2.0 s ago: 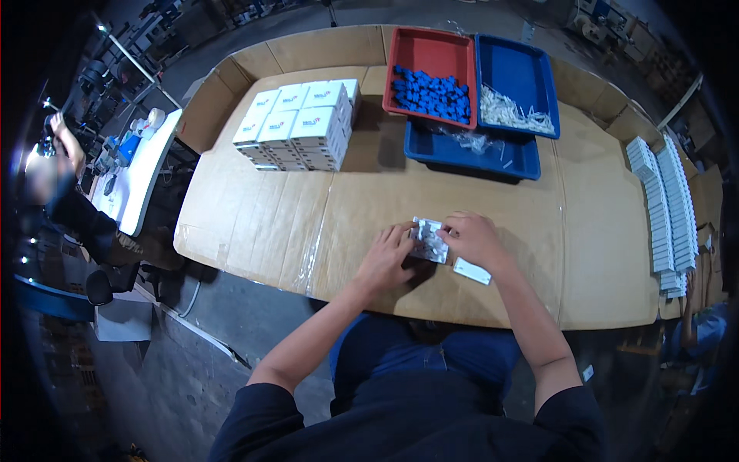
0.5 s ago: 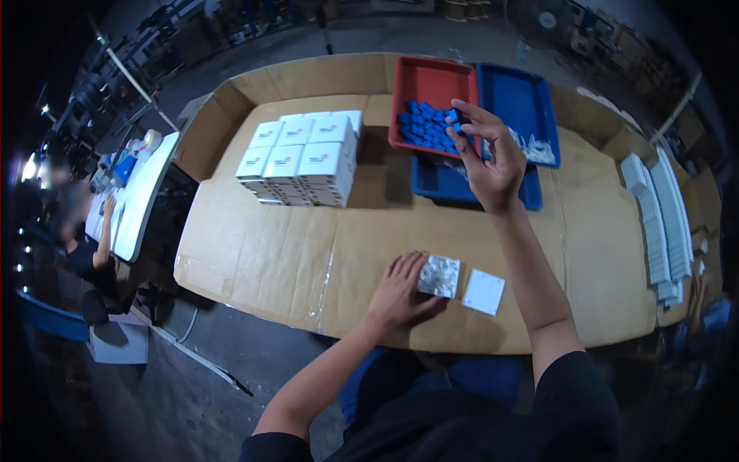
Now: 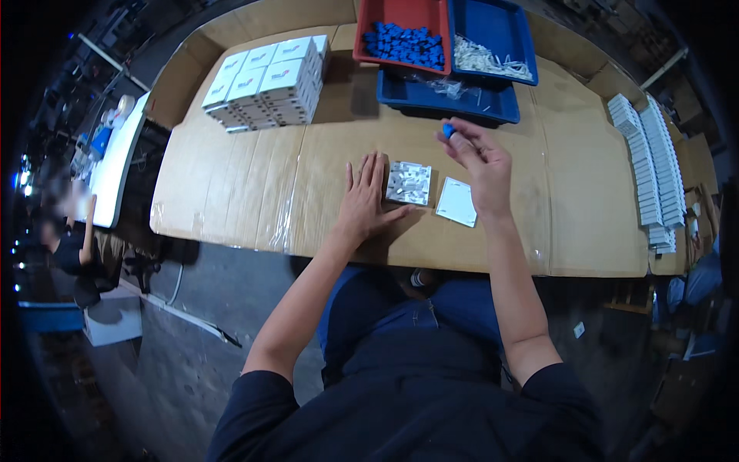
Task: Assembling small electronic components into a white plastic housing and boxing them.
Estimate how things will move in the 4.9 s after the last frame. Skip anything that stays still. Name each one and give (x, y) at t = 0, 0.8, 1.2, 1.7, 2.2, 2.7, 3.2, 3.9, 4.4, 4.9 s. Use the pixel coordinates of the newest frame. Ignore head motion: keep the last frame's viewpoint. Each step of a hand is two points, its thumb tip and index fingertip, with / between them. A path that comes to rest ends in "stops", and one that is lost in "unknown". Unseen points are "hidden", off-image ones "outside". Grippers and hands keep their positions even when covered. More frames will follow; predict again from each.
white plastic housing base: (409, 184) (403, 186) (403, 185) (404, 179) (402, 180) (392, 179) (406, 217) (415, 221) (415, 224) (420, 229)
white plastic housing lid: (457, 202) (457, 202) (457, 202) (452, 200) (466, 199) (477, 191) (449, 193) (416, 201) (413, 213) (416, 218)
small blue connector: (448, 131) (398, 170) (397, 172) (402, 160) (403, 162) (393, 164) (425, 232) (434, 235) stops
left hand: (410, 210)/(383, 159) (414, 205)/(386, 171) (412, 206)/(387, 170) (411, 208)/(378, 167) (403, 204)/(375, 169) (391, 197)/(366, 165) (375, 196)/(418, 190) (388, 199)/(427, 194) (384, 200)/(421, 196) (392, 205)/(429, 203)
right hand: (456, 142)/(451, 126) (402, 176)/(399, 165) (405, 180)/(403, 167) (469, 232)/(473, 199) (478, 214)/(479, 200) (472, 195)/(497, 172) (466, 177)/(437, 162) (428, 205)/(408, 191) (419, 215)/(402, 196) (419, 215)/(403, 204)

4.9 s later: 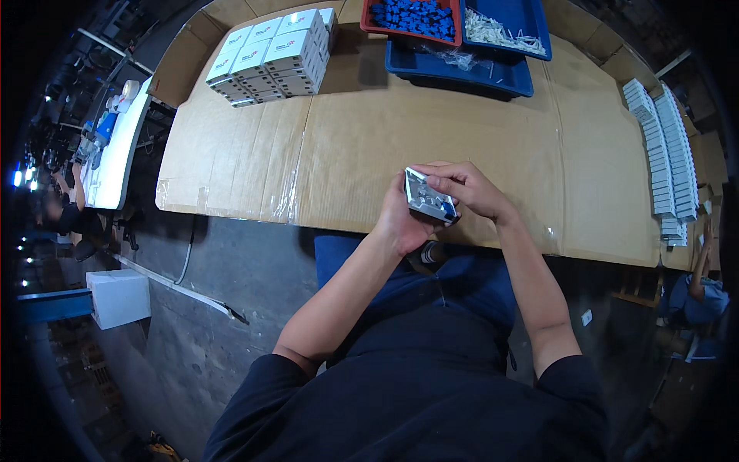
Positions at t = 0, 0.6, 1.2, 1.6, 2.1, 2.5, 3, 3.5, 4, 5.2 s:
white plastic housing base: (430, 198) (417, 193) (427, 172) (437, 179) (455, 184) (453, 195) (426, 213) (580, 227) (646, 269) (688, 217)
white plastic housing lid: (425, 180) (418, 180) (430, 177) (440, 183) (455, 197) (453, 203) (423, 217) (586, 254) (649, 272) (689, 218)
left hand: (400, 172)/(439, 171) (391, 161)/(429, 162) (425, 172)/(422, 159) (443, 199)/(440, 181) (437, 195)/(434, 171) (445, 209)/(442, 184) (416, 226)/(409, 199) unknown
right hand: (429, 182)/(412, 171) (419, 187)/(407, 164) (437, 191)/(435, 179) (447, 200)/(451, 184) (462, 197)/(468, 169) (460, 213)/(465, 191) (413, 240)/(422, 191) (585, 232)/(594, 220) (655, 266)/(650, 259) (693, 214)/(698, 218)

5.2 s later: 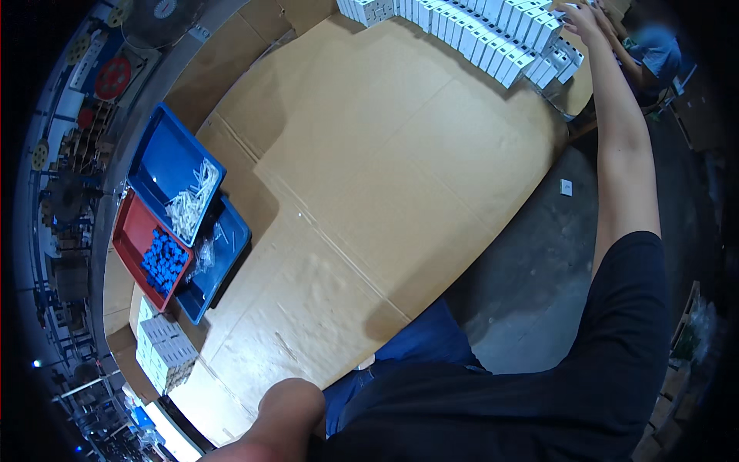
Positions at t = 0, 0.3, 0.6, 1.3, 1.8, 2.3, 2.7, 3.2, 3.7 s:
closed white housing with logo: hidden hidden hidden hidden hidden (139, 341) (139, 341) (138, 330) (112, 369)
right hand: (558, 7)/(567, 3) outside outside/(554, 11) (575, 126)/(573, 116) (383, 242)/(381, 226) (141, 293)/(141, 284) (139, 308)/(140, 299) (148, 313)/(147, 297) (122, 329)/(113, 325)

